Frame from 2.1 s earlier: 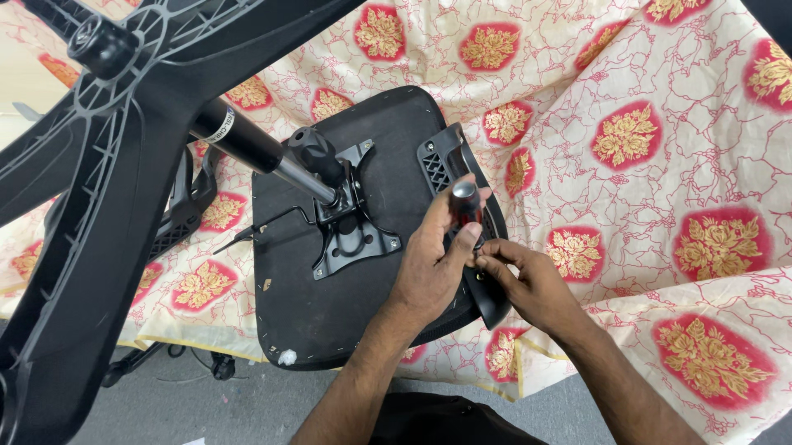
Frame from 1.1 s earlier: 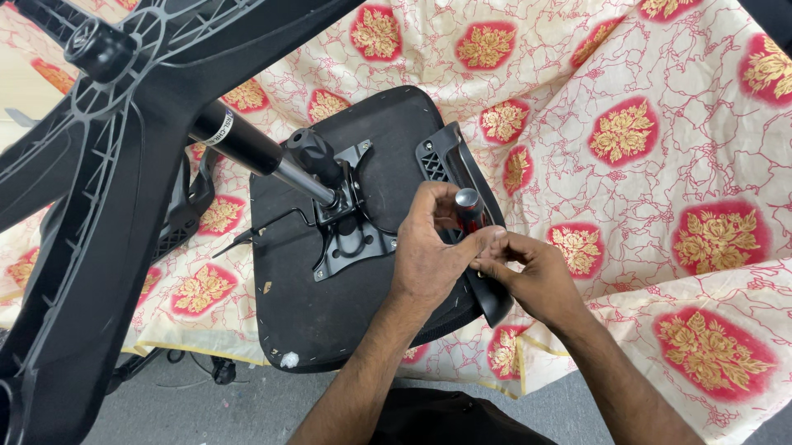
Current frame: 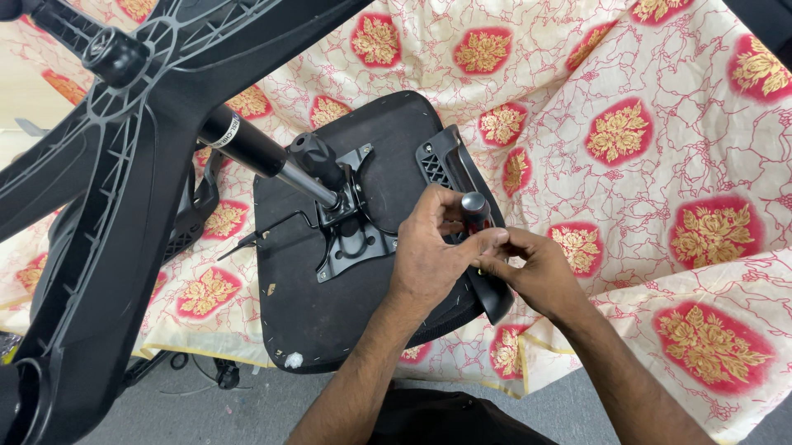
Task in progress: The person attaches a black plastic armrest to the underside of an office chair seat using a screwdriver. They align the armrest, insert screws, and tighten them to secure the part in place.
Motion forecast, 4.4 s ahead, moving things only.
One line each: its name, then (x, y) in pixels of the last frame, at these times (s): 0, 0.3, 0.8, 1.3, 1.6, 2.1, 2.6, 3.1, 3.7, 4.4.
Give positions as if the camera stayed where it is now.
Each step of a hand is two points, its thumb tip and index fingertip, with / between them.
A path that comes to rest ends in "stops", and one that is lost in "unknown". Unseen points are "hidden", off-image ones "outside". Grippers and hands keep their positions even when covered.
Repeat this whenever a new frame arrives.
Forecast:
left hand: (500, 232)/(474, 205) (486, 226)/(484, 186) (498, 228)/(471, 201) (485, 229)/(472, 197) (504, 239)/(474, 201) (494, 240)/(475, 204) (485, 228)/(483, 190) (507, 237)/(479, 200) (503, 233)/(471, 207) (500, 233)/(470, 208)

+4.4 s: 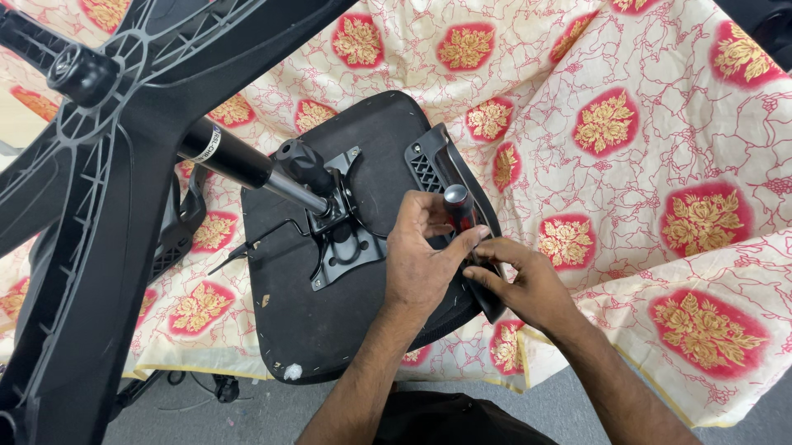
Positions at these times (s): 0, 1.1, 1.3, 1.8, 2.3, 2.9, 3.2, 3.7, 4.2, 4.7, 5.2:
red and black screwdriver: (463, 218) (455, 212) (456, 209) (460, 221) (447, 221) (511, 196) (492, 198) (373, 260) (329, 307) (213, 294) (150, 319)
small silver screw: hidden hidden hidden hidden hidden hidden hidden (338, 260) (277, 302) (189, 328) (109, 327)
left hand: (485, 231)/(454, 208) (473, 216)/(466, 185) (463, 215)/(463, 178) (487, 229)/(459, 206) (463, 259)/(460, 235) (487, 268)/(473, 265) (464, 250)/(462, 244) (346, 264)/(354, 261) (281, 304)/(290, 303) (196, 321)/(209, 321) (106, 330)/(117, 326)
right hand: (469, 274)/(470, 256) (471, 262)/(467, 254) (475, 259)/(467, 253) (472, 262)/(474, 245) (473, 255)/(466, 244) (511, 243)/(502, 233) (499, 248)/(488, 238) (427, 293)/(411, 282) (376, 286)/(366, 290) (197, 301)/(205, 276) (117, 310)/(135, 317)

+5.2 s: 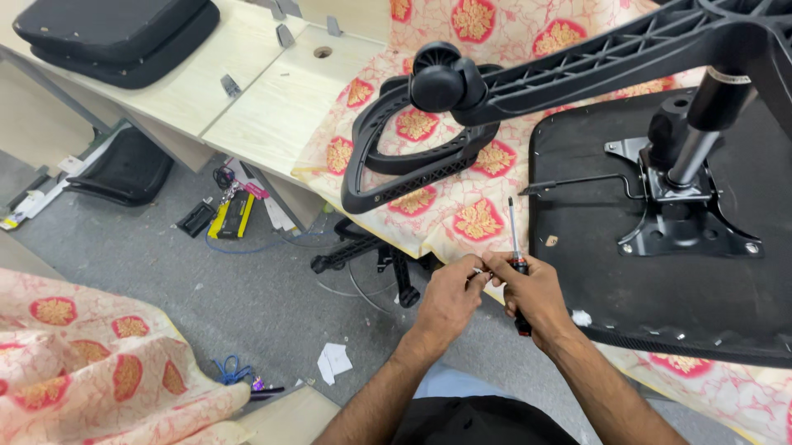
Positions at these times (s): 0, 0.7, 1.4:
red and black screwdriver: (520, 274) (481, 254) (461, 262)
small silver screw: (478, 271) (452, 239) hidden
left hand: (486, 274)/(486, 273) (452, 261)/(445, 246) (447, 250)/(449, 242)
right hand: (494, 258)/(493, 268) (460, 245)/(458, 249) (457, 236)/(451, 240)

